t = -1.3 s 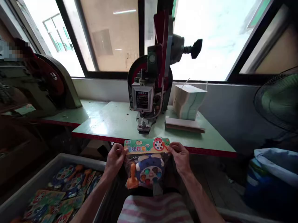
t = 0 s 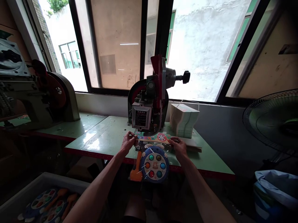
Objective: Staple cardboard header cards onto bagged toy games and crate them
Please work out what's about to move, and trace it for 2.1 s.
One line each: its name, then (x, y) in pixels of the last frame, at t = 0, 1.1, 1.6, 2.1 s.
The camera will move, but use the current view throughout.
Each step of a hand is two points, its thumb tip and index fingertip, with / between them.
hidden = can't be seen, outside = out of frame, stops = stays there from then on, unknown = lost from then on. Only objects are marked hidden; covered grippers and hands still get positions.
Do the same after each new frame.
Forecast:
bagged blue toy game with header card: (152, 162) (142, 161) (127, 161) (126, 161)
left hand: (139, 135)/(133, 135) (131, 139)/(131, 143) (121, 141)/(118, 144) (120, 141)/(119, 144)
right hand: (168, 139)/(171, 139) (155, 134)/(159, 136) (155, 146)/(154, 151) (155, 147)/(154, 152)

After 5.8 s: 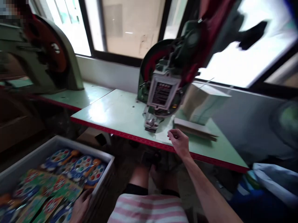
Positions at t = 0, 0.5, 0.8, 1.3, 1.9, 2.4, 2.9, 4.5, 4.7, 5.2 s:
bagged blue toy game with orange mallet: hidden hidden hidden hidden outside outside (198, 188) (152, 198) (145, 193) (140, 198)
printed cardboard header card: hidden (191, 126) (194, 130) (197, 150) (183, 191) (179, 185) hidden hidden (149, 168) (141, 174)
right hand: (171, 131)/(170, 132) (195, 130)/(197, 119) (201, 139)/(195, 139) (215, 148)/(212, 151) outside outside (229, 203)/(218, 199) (189, 181)/(187, 183) (186, 173)/(182, 168) (170, 167)/(163, 168)

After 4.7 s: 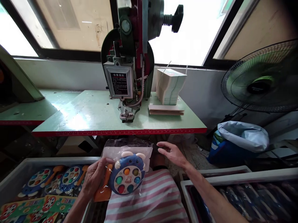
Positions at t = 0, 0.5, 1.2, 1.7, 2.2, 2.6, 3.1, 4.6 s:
bagged blue toy game with orange mallet: (127, 175) (123, 181) (124, 182) (124, 182) (122, 182) (124, 180) (124, 179) (126, 178)
printed cardboard header card: (128, 155) (121, 162) (114, 155) (112, 156) (110, 147) (117, 143) (117, 141) (120, 149)
left hand: (106, 158)/(112, 163) (98, 170)/(106, 171) (92, 163)/(100, 162) (92, 163)/(98, 162) (91, 161)/(89, 147) (96, 158)/(97, 154) (94, 153)/(98, 152) (96, 160)/(101, 154)
right hand: (159, 148)/(157, 144) (144, 147)/(140, 150) (138, 144)/(136, 152) (139, 144)/(137, 151) (137, 144)/(136, 149) (139, 143)/(139, 146) (140, 141)/(141, 145) (140, 145)/(140, 142)

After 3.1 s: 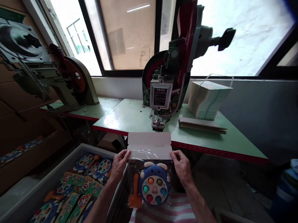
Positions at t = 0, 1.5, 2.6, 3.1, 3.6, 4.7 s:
bagged blue toy game with orange mallet: (153, 185) (155, 184) (165, 156) (169, 144) (170, 143) (158, 140)
printed cardboard header card: (149, 146) (151, 154) (165, 137) (171, 119) (171, 119) (157, 116)
left hand: (131, 151)/(133, 151) (131, 157)/(134, 153) (147, 138)/(146, 137) (155, 116)/(151, 116) (155, 116)/(151, 116) (143, 114)/(139, 115)
right hand: (171, 152)/(170, 156) (171, 155)/(170, 152) (188, 140)/(191, 139) (189, 122)/(192, 123) (188, 122)/(191, 122) (174, 118)/(177, 118)

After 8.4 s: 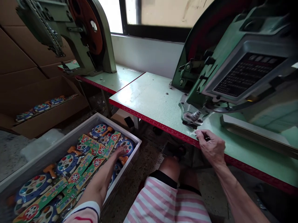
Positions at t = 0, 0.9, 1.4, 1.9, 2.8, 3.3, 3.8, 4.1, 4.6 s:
printed cardboard header card: (110, 145) (128, 156) stops
printed cardboard header card: hidden (262, 129) (256, 132) (289, 144) (228, 211) (219, 202) (236, 202) (250, 203) (238, 210)
right hand: (198, 131)/(197, 133) (282, 130)/(297, 118) (271, 138)/(271, 125) outside outside outside outside outside outside/(255, 220)

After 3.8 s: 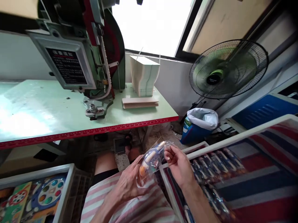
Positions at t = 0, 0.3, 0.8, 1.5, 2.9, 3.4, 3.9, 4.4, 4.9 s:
printed cardboard header card: (138, 150) (140, 145) (136, 155) (133, 157) (108, 165) (97, 162) (84, 157) (92, 152) (93, 147)
bagged blue toy game with orange mallet: (154, 158) (141, 161) (136, 174) (135, 177) (108, 186) (108, 185) (102, 188) (103, 187) (101, 188)
left hand: (146, 187)/(147, 160) (127, 158)/(133, 157) (123, 162)/(130, 166) (124, 164)/(129, 171) unknown
right hand: (170, 147)/(171, 148) (158, 144)/(157, 148) (139, 159)/(141, 153) (135, 153)/(135, 156) (132, 147)/(128, 149) (123, 141)/(120, 144) (119, 142)/(117, 146) (120, 143)/(119, 147) (120, 142)/(121, 144)

